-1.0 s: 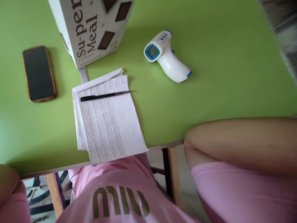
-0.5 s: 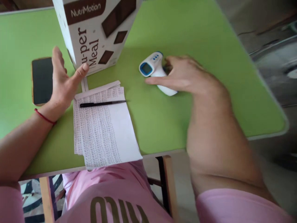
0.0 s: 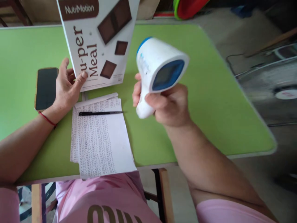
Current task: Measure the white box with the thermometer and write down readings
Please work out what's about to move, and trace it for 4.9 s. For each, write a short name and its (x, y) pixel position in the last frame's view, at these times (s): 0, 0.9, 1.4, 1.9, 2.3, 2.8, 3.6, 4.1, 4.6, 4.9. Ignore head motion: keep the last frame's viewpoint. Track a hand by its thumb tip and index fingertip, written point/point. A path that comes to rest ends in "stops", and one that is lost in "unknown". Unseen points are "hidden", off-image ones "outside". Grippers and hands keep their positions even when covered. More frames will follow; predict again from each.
white NutriMotion Super Meal box: (98, 40) (107, 46) (107, 45) (104, 45) stops
white and blue infrared thermometer: (155, 71) (126, 101) (128, 103) (139, 94) (144, 90) (141, 89) (142, 89) (135, 86) stops
black pen: (101, 113) (101, 113) (101, 113) (101, 113) (101, 113) (101, 113) (101, 113) (118, 86) (143, 96) (141, 100)
left hand: (89, 77)/(82, 59) (93, 87)/(90, 77) (91, 87)/(85, 66) (84, 81)/(65, 58) (119, 177)/(132, 149) (114, 170)/(128, 144) (112, 169)/(125, 143) (115, 168)/(125, 141) (114, 137)/(113, 122) (111, 137)/(111, 121)
right hand: (141, 96)/(141, 97) (116, 107)/(113, 108) (115, 112)/(125, 109) (124, 105)/(134, 101) (127, 100)/(138, 97) (127, 99)/(135, 93) (133, 97)/(137, 85) (119, 101)/(121, 101) (120, 102)/(123, 101) (116, 103)/(119, 106)

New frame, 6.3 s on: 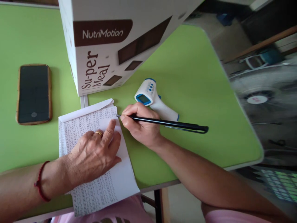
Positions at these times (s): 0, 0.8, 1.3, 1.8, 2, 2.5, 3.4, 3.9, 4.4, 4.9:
black pen: (161, 122) (166, 122) (165, 122) (166, 121) (165, 122) (167, 121) (174, 126) (134, 134) (117, 130) (108, 132)
left hand: (113, 154)/(114, 135) (113, 154)/(114, 135) (113, 154)/(114, 135) (114, 153)/(114, 135) (113, 153)/(114, 135) (114, 153)/(113, 136) (113, 153)/(114, 136) (124, 197)/(116, 162) (122, 196)/(121, 162) (127, 199)/(123, 165)
right hand: (121, 116)/(127, 120) (122, 116)/(128, 121) (123, 116)/(129, 121) (125, 114)/(131, 119) (124, 115)/(131, 120) (126, 114)/(131, 119) (130, 113)/(134, 118) (138, 108)/(131, 108) (127, 114)/(122, 115) (126, 119)/(119, 119)

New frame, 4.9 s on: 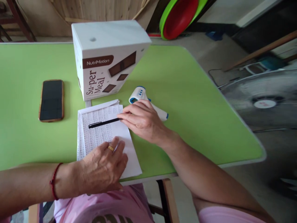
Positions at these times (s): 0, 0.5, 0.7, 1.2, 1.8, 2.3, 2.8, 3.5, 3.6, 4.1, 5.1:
white NutriMotion Super Meal box: (107, 60) (107, 60) (108, 62) (110, 67) (110, 68) (111, 68) (111, 68) (100, 65) (101, 64) (103, 62) (103, 62)
white and blue infrared thermometer: (142, 97) (142, 97) (143, 100) (149, 101) (127, 107) (127, 108) (126, 108) (144, 96) (148, 96) (142, 97) (130, 102)
right hand: (122, 116)/(117, 117) (137, 105)/(145, 91) (138, 109)/(146, 105) (139, 108)/(126, 109) (120, 114)/(114, 114) (120, 115)/(115, 116) (119, 116)/(120, 119) (129, 107)/(133, 106) (132, 106)/(136, 105) (134, 104)/(139, 103) (128, 111)/(134, 107)

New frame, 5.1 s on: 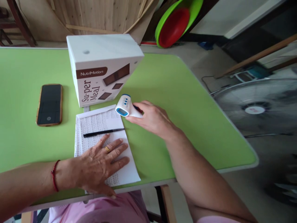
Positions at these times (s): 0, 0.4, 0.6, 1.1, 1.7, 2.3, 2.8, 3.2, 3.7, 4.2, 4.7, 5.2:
black pen: (104, 132) (104, 132) (104, 132) (104, 132) (101, 132) (139, 119) (135, 120) (134, 122) (135, 121) (135, 121) (136, 122) (138, 121)
left hand: (115, 199)/(128, 159) (117, 185)/(128, 160) (116, 188)/(128, 159) (116, 188)/(128, 160) (117, 189)/(127, 160) (119, 182)/(124, 149) (119, 181)/(121, 141) unknown
right hand: (127, 117)/(132, 112) (126, 118)/(129, 110) (126, 118)/(129, 111) (125, 119)/(130, 107) (115, 131)/(114, 133) (116, 120)/(117, 120) (114, 119)/(116, 124) (113, 119)/(116, 125) (114, 119)/(117, 124) (115, 119)/(117, 125) (116, 119)/(118, 124) (117, 118)/(120, 124)

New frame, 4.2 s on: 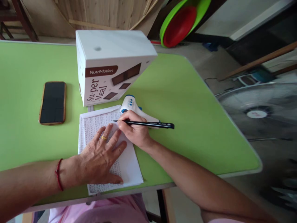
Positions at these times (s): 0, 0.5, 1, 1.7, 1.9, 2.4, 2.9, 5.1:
white NutriMotion Super Meal box: (111, 68) (111, 68) (111, 68) (111, 68) (111, 68) (111, 68) (111, 68) (113, 75)
white and blue infrared thermometer: (135, 108) (135, 108) (135, 108) (135, 108) (135, 108) (135, 108) (135, 108) (128, 118)
black pen: (144, 123) (144, 124) (147, 122) (147, 122) (145, 123) (144, 123) (125, 141) (99, 145)
left hand: (122, 183)/(124, 143) (122, 183)/(124, 143) (122, 183)/(124, 143) (123, 182)/(124, 143) (122, 182)/(124, 143) (122, 182)/(124, 143) (110, 137)/(112, 137) (100, 102)/(94, 91)
right hand: (120, 119)/(122, 125) (120, 119)/(123, 125) (122, 119)/(125, 124) (123, 119)/(125, 124) (121, 119)/(124, 124) (121, 118)/(123, 124) (134, 121)/(129, 119) (120, 125)/(116, 120)

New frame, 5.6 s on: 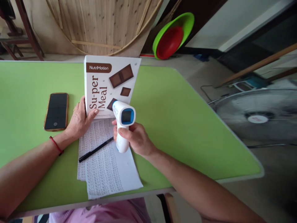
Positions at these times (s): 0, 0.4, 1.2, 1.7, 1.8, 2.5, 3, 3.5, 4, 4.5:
white NutriMotion Super Meal box: (110, 87) (108, 85) (104, 83) (108, 84) stops
white and blue infrared thermometer: (123, 123) (130, 122) (136, 114) (133, 115) (133, 115) (133, 112) stops
black pen: (97, 149) (97, 149) (97, 149) (97, 149) (97, 149) (99, 149) (147, 125) (145, 124) stops
right hand: (116, 130)/(115, 127) (121, 129)/(124, 128) (136, 123)/(140, 121) (132, 123)/(134, 117) (132, 123)/(133, 116) (113, 138)/(109, 138) (124, 125)/(125, 125) (124, 123)/(126, 127) stops

